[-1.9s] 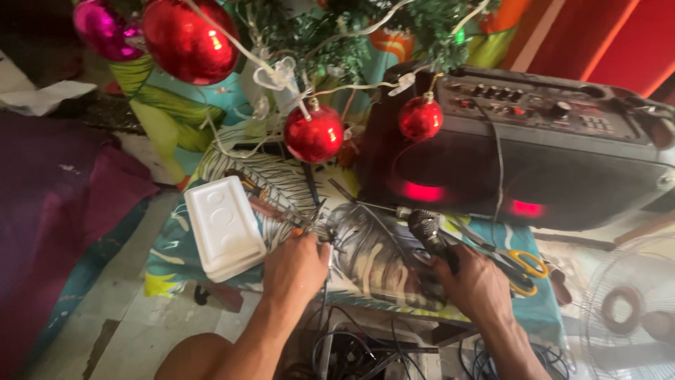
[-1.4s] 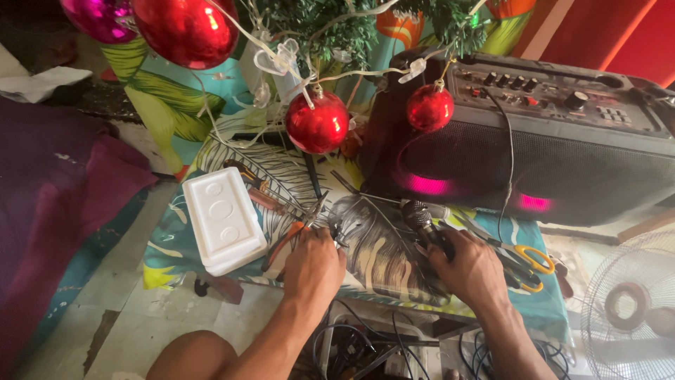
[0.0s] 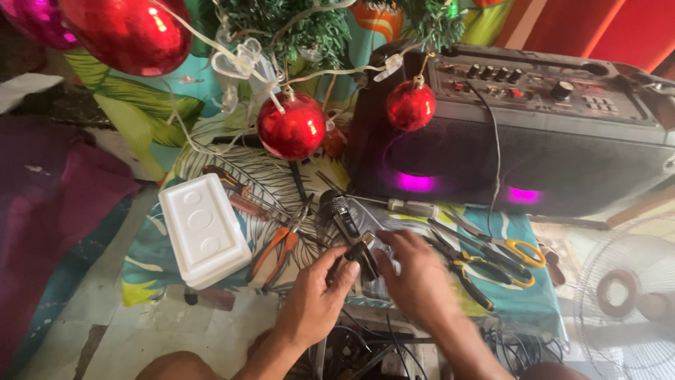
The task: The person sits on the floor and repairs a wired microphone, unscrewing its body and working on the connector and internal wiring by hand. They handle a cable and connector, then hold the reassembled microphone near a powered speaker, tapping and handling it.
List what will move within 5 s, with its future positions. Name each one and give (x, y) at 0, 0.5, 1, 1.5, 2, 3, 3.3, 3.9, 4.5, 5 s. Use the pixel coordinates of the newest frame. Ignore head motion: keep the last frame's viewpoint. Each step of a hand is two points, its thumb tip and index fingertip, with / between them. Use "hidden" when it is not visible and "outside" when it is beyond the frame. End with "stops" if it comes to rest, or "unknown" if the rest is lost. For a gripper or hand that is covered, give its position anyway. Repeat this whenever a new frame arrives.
metal XLR connector on black cable: (359, 248) (433, 315) (452, 339) (462, 312) (459, 311) (464, 324) (455, 322) (438, 312) (423, 308) (371, 311)
left hand: (355, 267)/(355, 252) (426, 334)/(424, 308) (441, 360)/(437, 329) (455, 336)/(456, 321) (457, 340)/(446, 320) (455, 299)/(468, 289) (449, 300)/(456, 287) (429, 298)/(436, 285) (413, 296)/(422, 288) (363, 294)/(371, 284)
right hand: (379, 256)/(381, 233) (456, 326)/(444, 292) (477, 340)/(463, 316) (477, 349)/(457, 316) (461, 333)/(444, 316) (472, 331)/(442, 323) (466, 339)/(438, 321) (443, 332)/(424, 319) (428, 325)/(412, 310) (378, 333)/(367, 307)

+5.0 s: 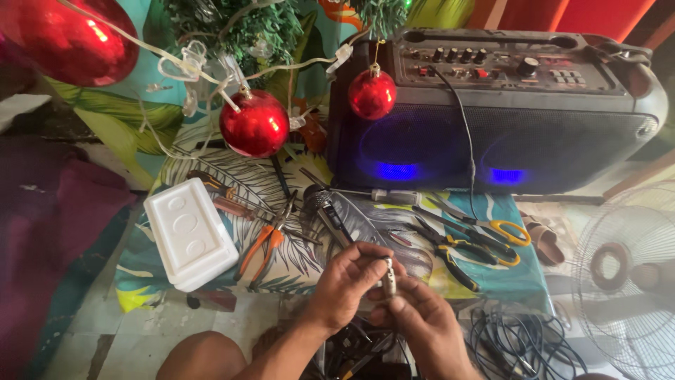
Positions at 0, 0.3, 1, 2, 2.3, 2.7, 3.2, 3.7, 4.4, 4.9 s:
metal XLR connector on black cable: (389, 279) (352, 267) (334, 253) (315, 251) (315, 251) (317, 253) (313, 255) (310, 253) (293, 253) (294, 253)
left hand: (381, 264)/(388, 256) (343, 251)/(351, 245) (324, 243)/(334, 236) (305, 237)/(314, 233) (305, 238)/(314, 233) (307, 240)/(315, 234) (303, 243)/(313, 239) (299, 250)/(310, 235) (281, 246)/(294, 233) (284, 247)/(296, 232)
right hand: (397, 300)/(384, 279) (362, 287)/(351, 283) (345, 269)/(334, 269) (327, 268)/(318, 272) (326, 267)/(318, 270) (323, 273)/(320, 267) (318, 273)/(314, 270) (314, 272)/(311, 268) (301, 271)/(293, 268) (303, 270)/(293, 270)

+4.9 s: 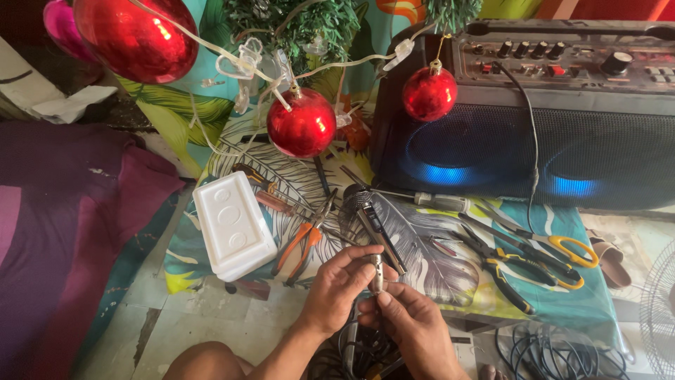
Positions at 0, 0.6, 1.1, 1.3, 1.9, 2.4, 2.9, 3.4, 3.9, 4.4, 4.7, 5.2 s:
metal XLR connector on black cable: (377, 274) (360, 271) (359, 270) (361, 270) (354, 271) (352, 274) (352, 281) (350, 284) (341, 286) (334, 286) stops
left hand: (369, 268)/(381, 251) (354, 257)/(364, 252) (352, 256)/(362, 252) (352, 253)/(364, 251) (345, 254)/(359, 252) (343, 256)/(359, 260) (341, 263)/(357, 267) (339, 263)/(355, 267) (329, 264)/(347, 267) (324, 264)/(340, 266) stops
right hand: (385, 296)/(371, 292) (367, 291)/(357, 288) (367, 289)/(357, 289) (368, 288)/(357, 289) (362, 291)/(350, 291) (361, 292)/(346, 292) (351, 301)/(344, 297) (350, 304)/(346, 301) (342, 309)/(336, 304) (335, 311)/(334, 309) stops

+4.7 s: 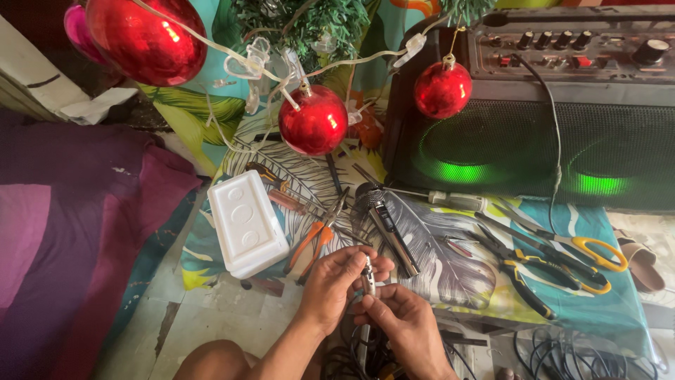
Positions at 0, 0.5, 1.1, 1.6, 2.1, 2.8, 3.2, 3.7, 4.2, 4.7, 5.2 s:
metal XLR connector on black cable: (368, 277) (369, 274) (370, 277) (371, 283) (372, 291) (368, 299) (370, 305) (372, 305) (382, 299) (392, 297) (392, 308)
left hand: (360, 253)/(374, 257) (361, 253)/(375, 256) (362, 256)/(376, 259) (363, 264)/(377, 266) (362, 273)/(375, 275) (360, 281)/(372, 278) (360, 302)/(374, 283) (363, 295)/(381, 278) (375, 281)/(379, 280) (395, 313)/(387, 289) (389, 325)/(387, 296)
right hand: (370, 300)/(366, 300) (371, 296)/(365, 299) (371, 298)/(366, 299) (372, 302)/(366, 304) (371, 311)/(366, 314) (367, 324)/(362, 313) (367, 329)/(368, 312) (396, 314)/(391, 273) (397, 295)/(395, 279) (420, 293)/(415, 284) (412, 305)/(409, 290)

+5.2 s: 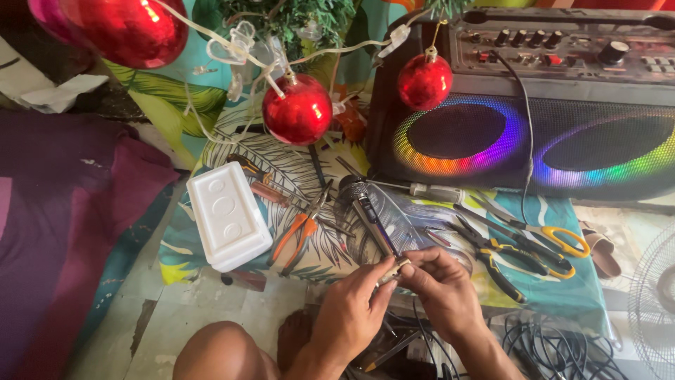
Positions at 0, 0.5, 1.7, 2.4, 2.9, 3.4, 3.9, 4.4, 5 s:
metal XLR connector on black cable: (393, 272) (394, 280) (398, 283) (403, 283) (409, 284) (408, 284) (415, 272) (407, 256) (422, 253)
left hand: (393, 285)/(391, 258) (396, 291)/(394, 266) (401, 297)/(396, 273) (406, 297)/(402, 272) (413, 296)/(410, 273) (414, 295)/(410, 273) (418, 284)/(414, 262) (411, 263)/(407, 247) (424, 265)/(421, 248)
right hand: (411, 270)/(408, 258) (413, 276)/(405, 270) (423, 280)/(418, 273) (428, 281)/(424, 273) (434, 281)/(431, 274) (436, 281)/(432, 274) (461, 259)/(451, 244) (445, 238)/(441, 227) (449, 248)/(449, 238)

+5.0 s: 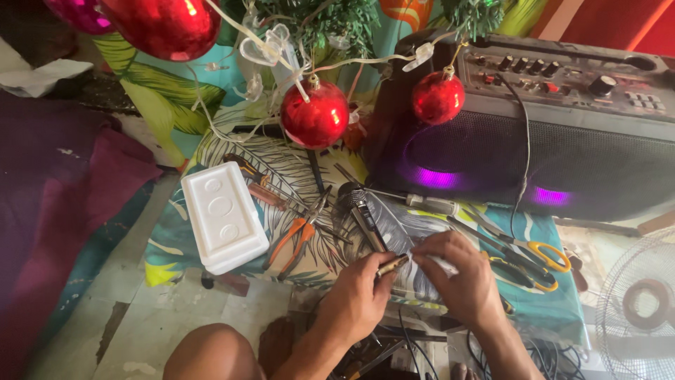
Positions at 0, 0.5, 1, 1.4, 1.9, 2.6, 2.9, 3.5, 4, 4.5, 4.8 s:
metal XLR connector on black cable: (392, 264) (397, 274) (396, 277) (397, 278) (399, 281) (399, 280) (397, 282) (397, 282) (395, 284) stops
left hand: (393, 276)/(391, 259) (406, 280)/(402, 261) (405, 284)/(402, 266) (405, 286)/(402, 268) (409, 289)/(406, 271) (406, 289)/(404, 273) (406, 289)/(404, 271) (405, 289)/(403, 271) (401, 291)/(402, 275) stops
right hand: (419, 260)/(420, 250) (412, 278)/(411, 264) (411, 282)/(409, 268) (413, 285)/(410, 270) (415, 287)/(413, 273) (416, 293)/(414, 276) (416, 294)/(411, 277) (413, 291)/(413, 276) (413, 295)/(410, 274) (409, 295)/(407, 279) (407, 299)/(407, 279)

